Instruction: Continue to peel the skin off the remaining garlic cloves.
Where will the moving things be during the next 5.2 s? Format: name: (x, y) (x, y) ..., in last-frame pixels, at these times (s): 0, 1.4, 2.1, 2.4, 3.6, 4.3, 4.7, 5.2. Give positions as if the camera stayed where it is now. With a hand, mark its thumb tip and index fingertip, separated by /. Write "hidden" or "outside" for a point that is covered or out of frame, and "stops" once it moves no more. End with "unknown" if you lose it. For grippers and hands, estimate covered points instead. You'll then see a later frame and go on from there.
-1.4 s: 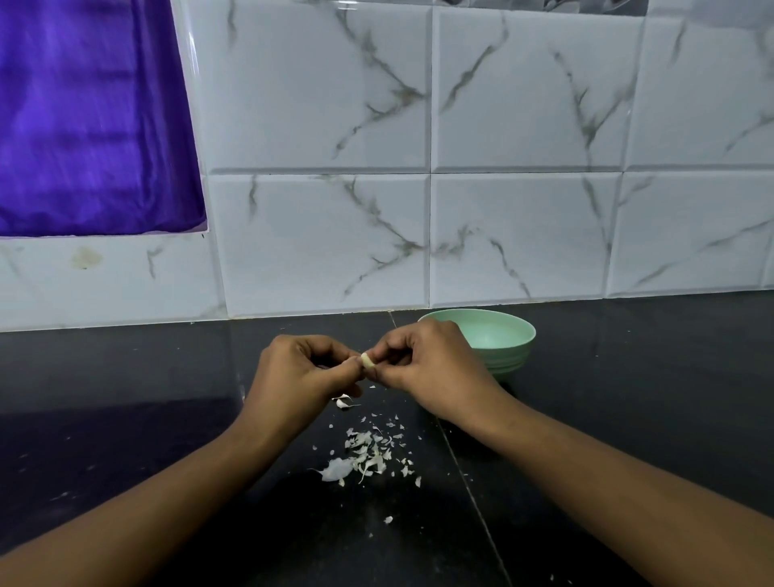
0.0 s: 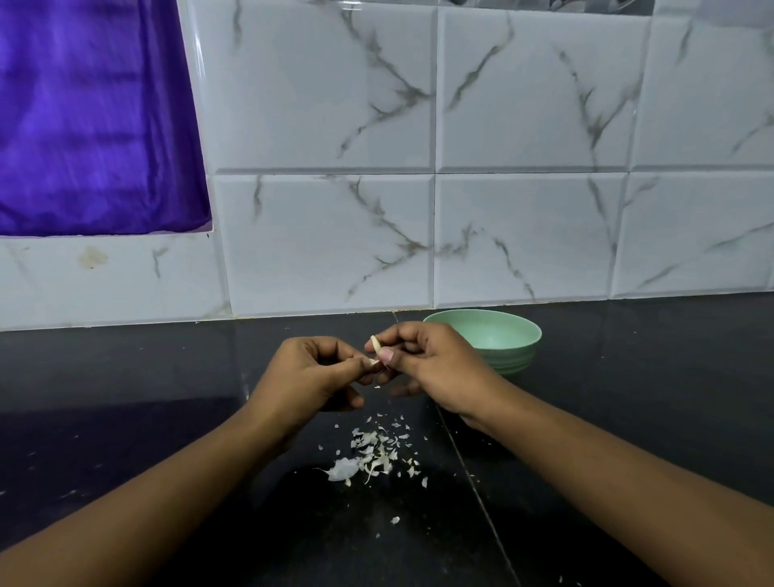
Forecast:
left hand: (371, 360)/(367, 373) (367, 364)/(345, 389) (364, 390)/(356, 387) (366, 352)/(352, 385) (378, 355)/(374, 345) (366, 354)/(367, 346) stops
right hand: (377, 352)/(364, 349) (385, 356)/(374, 353) (383, 352)/(375, 349) (384, 351)/(374, 348) (370, 352)/(370, 345) (372, 353)/(375, 360) (374, 351)/(375, 361) (375, 345)/(380, 356)

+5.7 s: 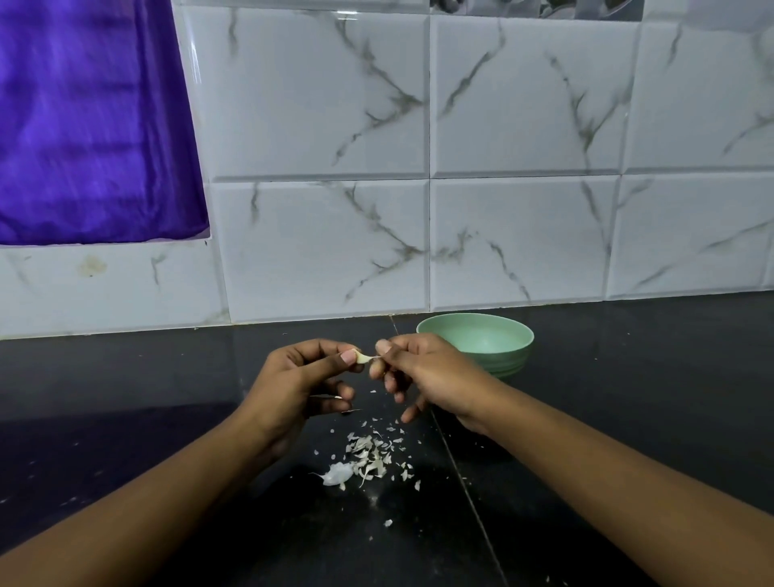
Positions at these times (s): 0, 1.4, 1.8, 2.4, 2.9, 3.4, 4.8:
left hand: (355, 359)/(360, 357) (356, 357)/(361, 361) (356, 358)/(361, 358) (343, 354)/(349, 355) (344, 353)/(351, 354) (348, 360)/(357, 363) (360, 364)/(361, 373)
right hand: (370, 347)/(368, 373) (366, 353)/(371, 356) (369, 348)/(372, 362) (371, 354)/(375, 358) (381, 368)/(369, 374) (372, 388)/(376, 362) (363, 375)/(355, 356)

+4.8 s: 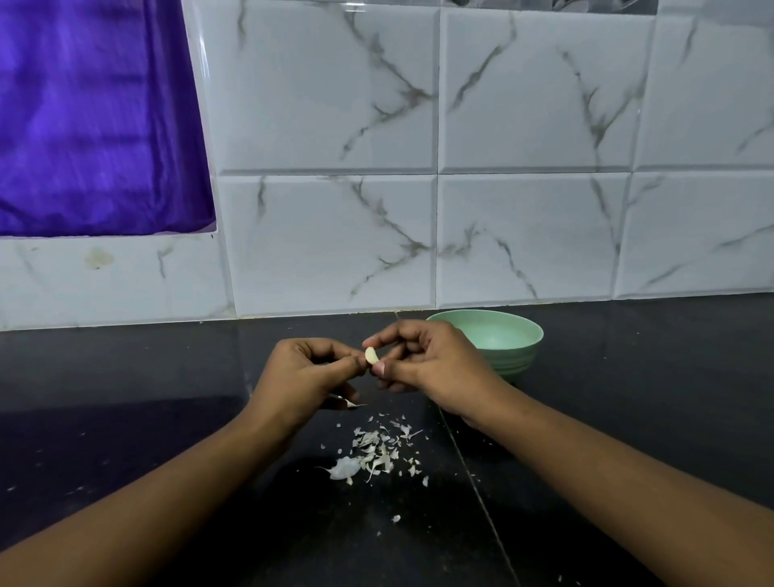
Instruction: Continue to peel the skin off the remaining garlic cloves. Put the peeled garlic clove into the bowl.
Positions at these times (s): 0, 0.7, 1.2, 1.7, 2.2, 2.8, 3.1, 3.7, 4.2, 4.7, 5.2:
garlic clove: (371, 356) (371, 356) (372, 355) (385, 359) (396, 358) (409, 356) (415, 356) hidden hidden hidden hidden
left hand: (368, 358)/(369, 367) (364, 359)/(368, 366) (358, 361)/(362, 367) (369, 397)/(358, 397) (362, 372)/(350, 392) (355, 409)/(377, 386) (357, 384)/(361, 379) (369, 408)/(375, 397) (375, 357)/(362, 373) (389, 377)/(362, 389) (385, 368)/(370, 402)
right hand: (370, 369)/(363, 350) (368, 371)/(369, 352) (371, 367)/(359, 356) (385, 363)/(372, 361) (386, 335)/(398, 360) (384, 361)/(386, 362) (401, 338)/(382, 348) (501, 278)/(479, 267) (418, 289)/(365, 338) (418, 291)/(366, 346) (423, 291)/(358, 348)

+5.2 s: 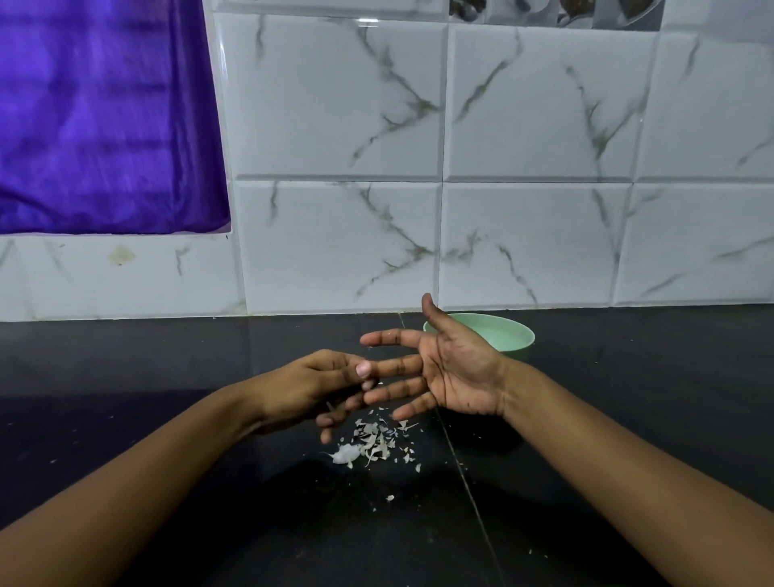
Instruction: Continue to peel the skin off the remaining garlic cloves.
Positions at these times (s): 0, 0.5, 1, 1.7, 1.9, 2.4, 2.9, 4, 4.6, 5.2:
garlic clove with thin stem: (352, 398) (352, 398) (352, 398) (352, 398) (352, 398) (352, 398) (352, 398) (391, 394) hidden hidden
left hand: (384, 365)/(370, 395) (369, 366)/(373, 319) (359, 363)/(374, 368) (386, 390)/(356, 379) (384, 368)/(350, 378) (355, 372)/(366, 378) (341, 368)/(358, 327) (358, 408)/(367, 375) (347, 418)/(349, 379) (349, 405)/(356, 357)
right hand: (421, 296)/(360, 346) (428, 290)/(364, 344) (420, 295)/(373, 352) (400, 322)/(364, 374) (401, 318)/(361, 375) (395, 333)/(386, 364) (365, 384)/(355, 376) (393, 393)/(388, 390) (383, 379)/(381, 375) (386, 385)/(383, 380)

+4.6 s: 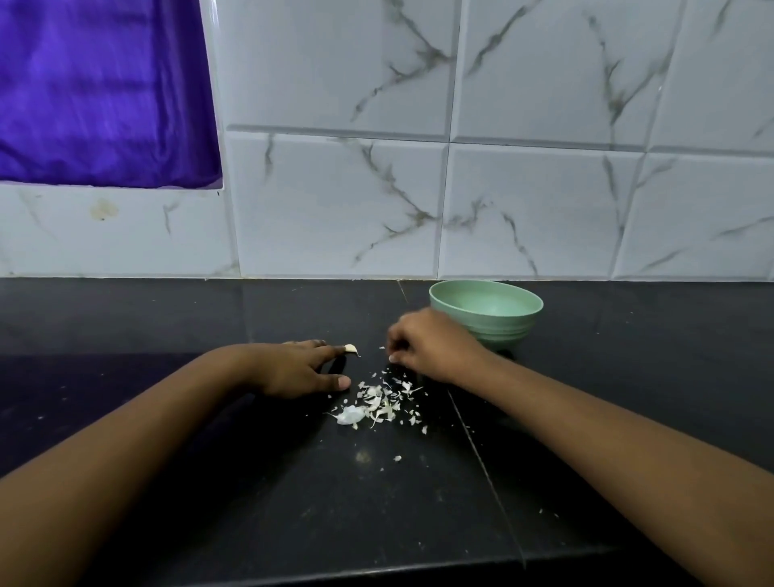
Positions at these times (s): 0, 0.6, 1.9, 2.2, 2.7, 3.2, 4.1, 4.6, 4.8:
garlic clove with thin stem: hidden hidden (381, 291) (380, 293) (383, 297) (381, 296) (377, 298) (392, 304) (394, 311)
left hand: (350, 380)/(352, 342) (353, 368)/(359, 320) (377, 299)/(381, 287) (376, 301)/(379, 288) (377, 305)/(380, 294) (376, 307)/(379, 298) (379, 317)/(369, 303) (367, 327)/(377, 325) (383, 328)/(353, 345)
right hand: (388, 343)/(385, 339) (390, 349)/(387, 344) (378, 293)/(381, 293) (379, 292)/(382, 298) (381, 293)/(382, 301) (379, 293)/(381, 301) (374, 300)/(376, 302) (386, 301)/(386, 307) (388, 305)/(391, 313)

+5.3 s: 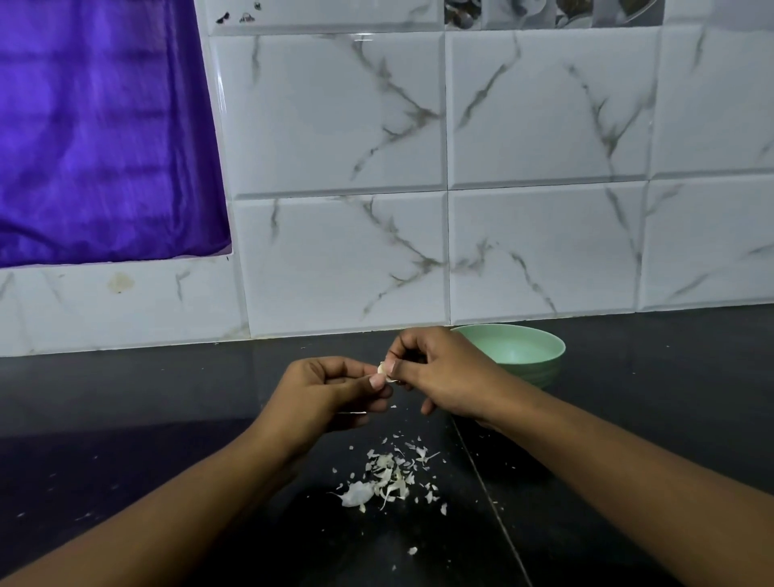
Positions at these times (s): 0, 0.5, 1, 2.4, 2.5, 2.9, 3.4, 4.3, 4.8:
garlic clove with thin stem: (383, 372) (372, 363) (384, 379) (386, 381) (384, 377) (370, 360) (379, 371) (392, 389) (386, 387)
left hand: (384, 381)/(385, 381) (380, 374)/(372, 373) (388, 385)/(369, 381) (384, 389)/(382, 390) (380, 383)/(378, 387) (368, 367)/(366, 373) (371, 378)/(373, 383) (390, 389)/(382, 391) (386, 388)/(378, 404)
right hand: (379, 359)/(380, 369) (398, 388)/(413, 378) (401, 381)/(401, 373) (387, 374)/(390, 372) (385, 370)/(388, 369) (401, 415)/(396, 417) (396, 369)/(381, 363) (391, 390)/(377, 370) (388, 387)/(390, 383)

